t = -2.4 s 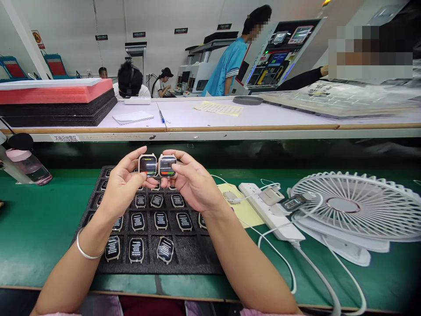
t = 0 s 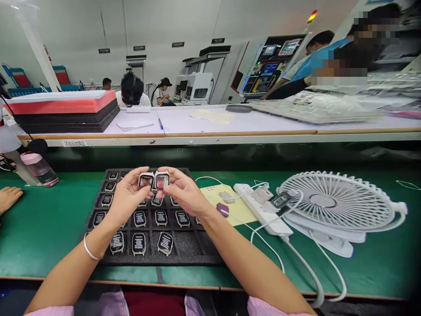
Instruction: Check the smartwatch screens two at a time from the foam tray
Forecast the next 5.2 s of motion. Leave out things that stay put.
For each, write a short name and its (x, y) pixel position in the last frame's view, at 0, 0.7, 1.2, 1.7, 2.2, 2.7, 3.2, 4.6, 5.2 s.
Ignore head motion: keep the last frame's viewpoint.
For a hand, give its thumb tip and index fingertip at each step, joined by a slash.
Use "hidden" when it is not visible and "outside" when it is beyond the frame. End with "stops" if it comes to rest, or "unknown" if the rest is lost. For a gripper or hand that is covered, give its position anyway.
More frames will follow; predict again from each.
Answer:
silver square smartwatch: (146, 181) (148, 195) stops
silver square smartwatch: (162, 181) (163, 194) stops
left hand: (155, 188)/(148, 169) (155, 198)/(150, 186) (154, 197)/(151, 188) (154, 198)/(151, 186) (153, 201)/(149, 183) (154, 200)/(148, 184) (153, 197)/(150, 187) (154, 202)/(150, 186) (155, 198)/(150, 188)
right hand: (161, 187)/(159, 171) (162, 196)/(159, 187) stops

